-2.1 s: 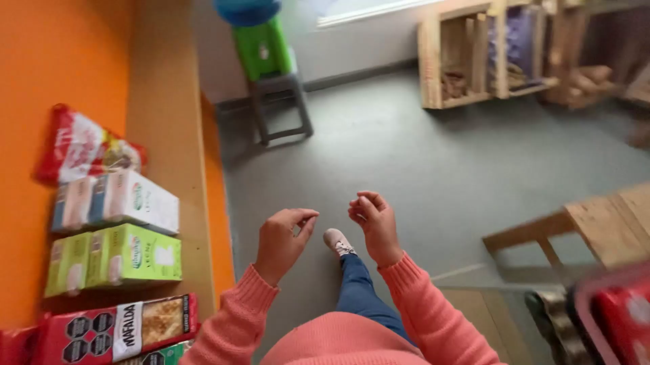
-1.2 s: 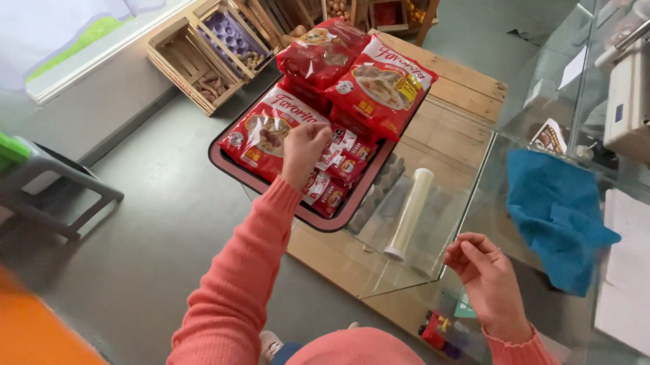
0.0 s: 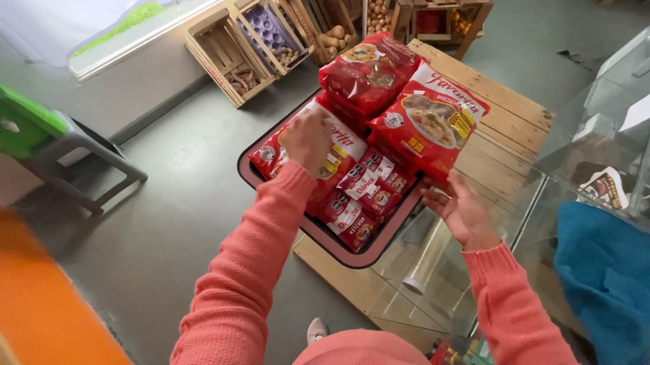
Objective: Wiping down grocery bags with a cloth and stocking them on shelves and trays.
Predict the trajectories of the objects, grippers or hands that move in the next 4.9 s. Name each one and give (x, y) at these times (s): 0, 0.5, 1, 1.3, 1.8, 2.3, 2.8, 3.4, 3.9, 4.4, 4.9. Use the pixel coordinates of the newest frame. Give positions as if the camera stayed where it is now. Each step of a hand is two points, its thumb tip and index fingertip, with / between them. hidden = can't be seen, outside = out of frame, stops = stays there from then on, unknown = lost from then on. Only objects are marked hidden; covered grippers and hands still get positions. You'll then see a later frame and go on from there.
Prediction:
red Favorita codito pasta bag: (327, 157) (314, 148) (315, 119) (427, 191) (483, 263) (487, 265) (472, 256) (513, 245) (515, 250) (483, 262) (479, 258)
blue cloth: (607, 279) (607, 279) (607, 279) (607, 279) (607, 279) (604, 266) (532, 297) (468, 260) (466, 256) (550, 313) (596, 333)
left hand: (325, 126)/(328, 121) (285, 131)/(283, 131) (300, 102)/(301, 116) (408, 140)/(402, 153) (446, 226)/(444, 232) (460, 319)/(469, 275) (454, 310)/(469, 278) (442, 299)/(438, 261) (441, 299)/(441, 259) (450, 307)/(443, 254) (531, 339)/(545, 319)
right hand: (454, 170)/(444, 171) (458, 188)/(464, 184) (447, 212)/(448, 201) (470, 249)/(420, 210) (524, 266)/(525, 258) (575, 299)/(607, 255) (543, 303)/(564, 283) (432, 274)/(430, 250) (431, 263)/(431, 239) (541, 314)/(546, 303) (593, 325)/(600, 317)

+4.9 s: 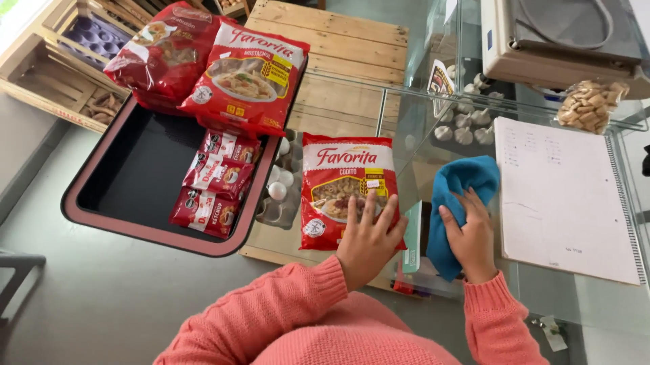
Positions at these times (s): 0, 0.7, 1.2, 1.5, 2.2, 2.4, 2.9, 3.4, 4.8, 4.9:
red Favorita codito pasta bag: (348, 191) (372, 189) (353, 201) (379, 178) (386, 177) (337, 227) (364, 170) (348, 193) (340, 200) (385, 180)
blue cloth: (459, 208) (463, 210) (448, 205) (338, 207) (331, 190) (344, 156) (361, 219) (450, 209) (386, 221) (353, 218)
left hand: (402, 241)/(403, 219) (319, 180)/(343, 188) (310, 226)/(304, 204) (319, 243)/(315, 223) (322, 249)/(308, 238) (329, 245)/(312, 210) (322, 243)/(312, 209) (376, 262)/(388, 228) (337, 239)/(322, 203) (329, 246)/(323, 212)
right hand: (443, 205)/(449, 195) (450, 202)/(454, 194) (443, 201)/(443, 207) (301, 246)/(296, 215) (290, 219)/(293, 184) (301, 176)/(312, 151) (325, 263)/(323, 225) (426, 225)/(427, 197) (370, 254)/(362, 228) (319, 256)/(310, 222)

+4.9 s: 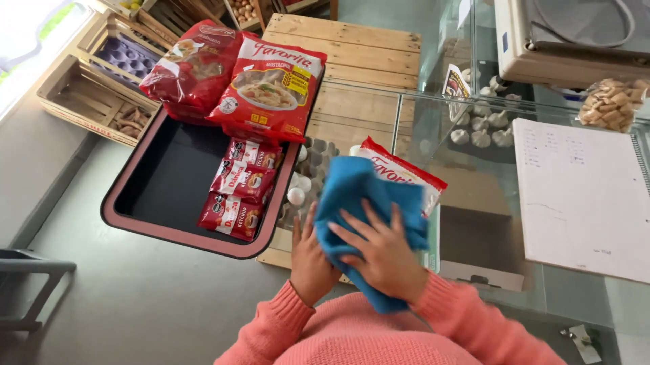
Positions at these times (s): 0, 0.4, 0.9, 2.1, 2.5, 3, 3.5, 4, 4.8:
red Favorita codito pasta bag: (401, 182) (365, 211) (385, 170) (375, 218) (274, 230) outside outside outside outside
blue cloth: (370, 221) (407, 170) (382, 228) (473, 152) stops
left hand: (347, 249)/(341, 215) (349, 244)/(333, 209) (349, 248)/(332, 212) (359, 195)/(359, 199) (211, 244)/(230, 214) outside outside outside outside
right hand: (339, 259)/(328, 225) (377, 178)/(381, 157) (367, 276)/(357, 247) (435, 218)/(425, 201) (343, 250)/(318, 215) (67, 333)/(60, 320) outside outside outside

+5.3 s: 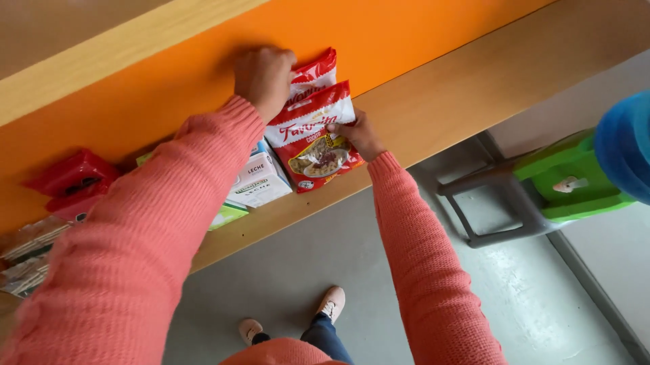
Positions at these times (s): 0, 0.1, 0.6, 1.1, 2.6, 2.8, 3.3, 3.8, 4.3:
left hand: (290, 73)/(282, 77) (306, 84)/(291, 86) (289, 99)/(293, 99) (283, 91)/(284, 89) outside outside unknown
right hand: (328, 124)/(331, 116) (327, 122)/(328, 114) (314, 188)/(352, 157) (314, 189)/(341, 156) outside outside outside unknown

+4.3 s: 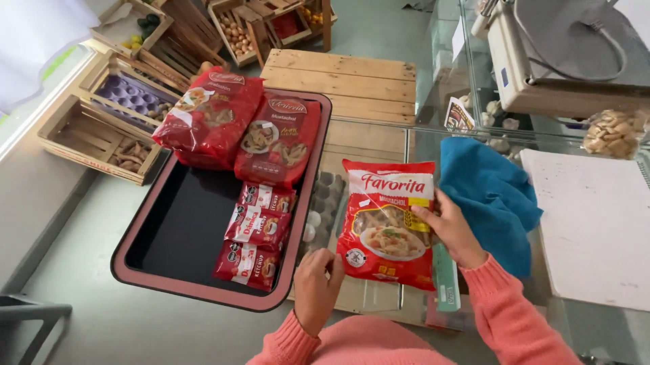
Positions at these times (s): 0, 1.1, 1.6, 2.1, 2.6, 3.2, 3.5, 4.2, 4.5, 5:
red Favorita mostachol pasta bag: (389, 223) (355, 250) (427, 182) (443, 183) (399, 235) (409, 218) (413, 239) (442, 229) (387, 251) (386, 269)
blue cloth: (490, 198) (392, 192) (377, 221) (390, 222) (465, 210) (489, 186) (487, 187) (386, 250) (434, 207) (415, 212)
left hand: (339, 257)/(332, 271) (349, 273)/(352, 267) (346, 269)/(349, 276) (355, 266)/(356, 270) (393, 281)/(397, 261) (424, 251)/(426, 244) (359, 238)/(375, 237) (373, 285)/(358, 259) (391, 285)/(351, 245) (390, 282)/(351, 244)
right hand: (411, 208)/(416, 192) (341, 212)/(341, 200) (352, 278)/(334, 251) (357, 284)/(345, 251) (435, 230)/(434, 211) (487, 188)/(487, 195) (482, 184)/(481, 186) (345, 305)/(334, 268) (385, 213)/(393, 184) (365, 228)/(367, 201)

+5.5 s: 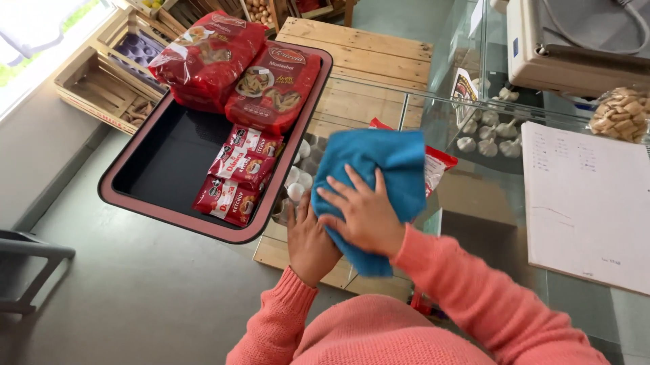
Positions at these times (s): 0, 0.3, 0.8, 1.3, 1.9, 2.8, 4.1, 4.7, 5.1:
red Favorita mostachol pasta bag: (432, 170) (366, 205) (381, 191) (385, 187) (389, 185) (217, 300) outside outside outside
blue cloth: (371, 188) (412, 153) (478, 129) (501, 142) (501, 142) hidden hidden hidden hidden
left hand: (347, 233)/(332, 198) (363, 228)/(329, 189) (363, 231)/(326, 193) (393, 226)/(361, 184) (384, 202)/(365, 169) (136, 350)/(165, 300) outside outside outside
right hand: (318, 219)/(319, 192) (365, 166)/(367, 146) (464, 164)/(456, 151) (443, 183)/(449, 172) (402, 158)/(409, 156) (208, 259)/(206, 272) outside outside outside

